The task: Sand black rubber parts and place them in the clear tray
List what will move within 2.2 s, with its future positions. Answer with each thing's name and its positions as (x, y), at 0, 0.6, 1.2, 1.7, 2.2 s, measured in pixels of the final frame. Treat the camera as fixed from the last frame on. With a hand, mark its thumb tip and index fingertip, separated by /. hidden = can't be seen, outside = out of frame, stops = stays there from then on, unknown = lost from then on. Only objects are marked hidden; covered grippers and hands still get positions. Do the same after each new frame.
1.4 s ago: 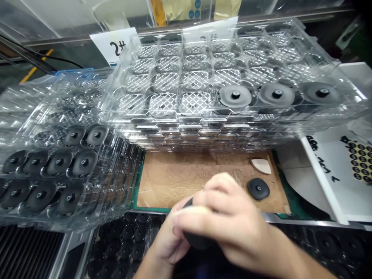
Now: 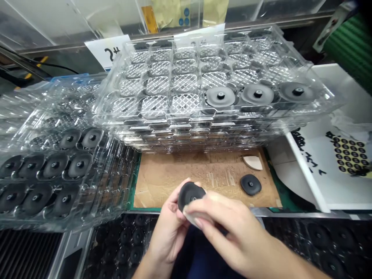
black rubber part: (192, 200) (202, 202) (206, 224) (201, 214) (191, 196)
white sanding pad: (195, 217) (201, 218) (204, 186) (205, 169) (213, 192)
left hand: (194, 204)/(192, 181) (208, 212)/(201, 181) (214, 206)/(211, 203) (196, 204)/(211, 194) (176, 198)/(193, 180)
right hand: (197, 208)/(183, 208) (211, 219)/(195, 217) (208, 201)/(195, 206) (206, 172)/(195, 162) (210, 190)/(204, 185)

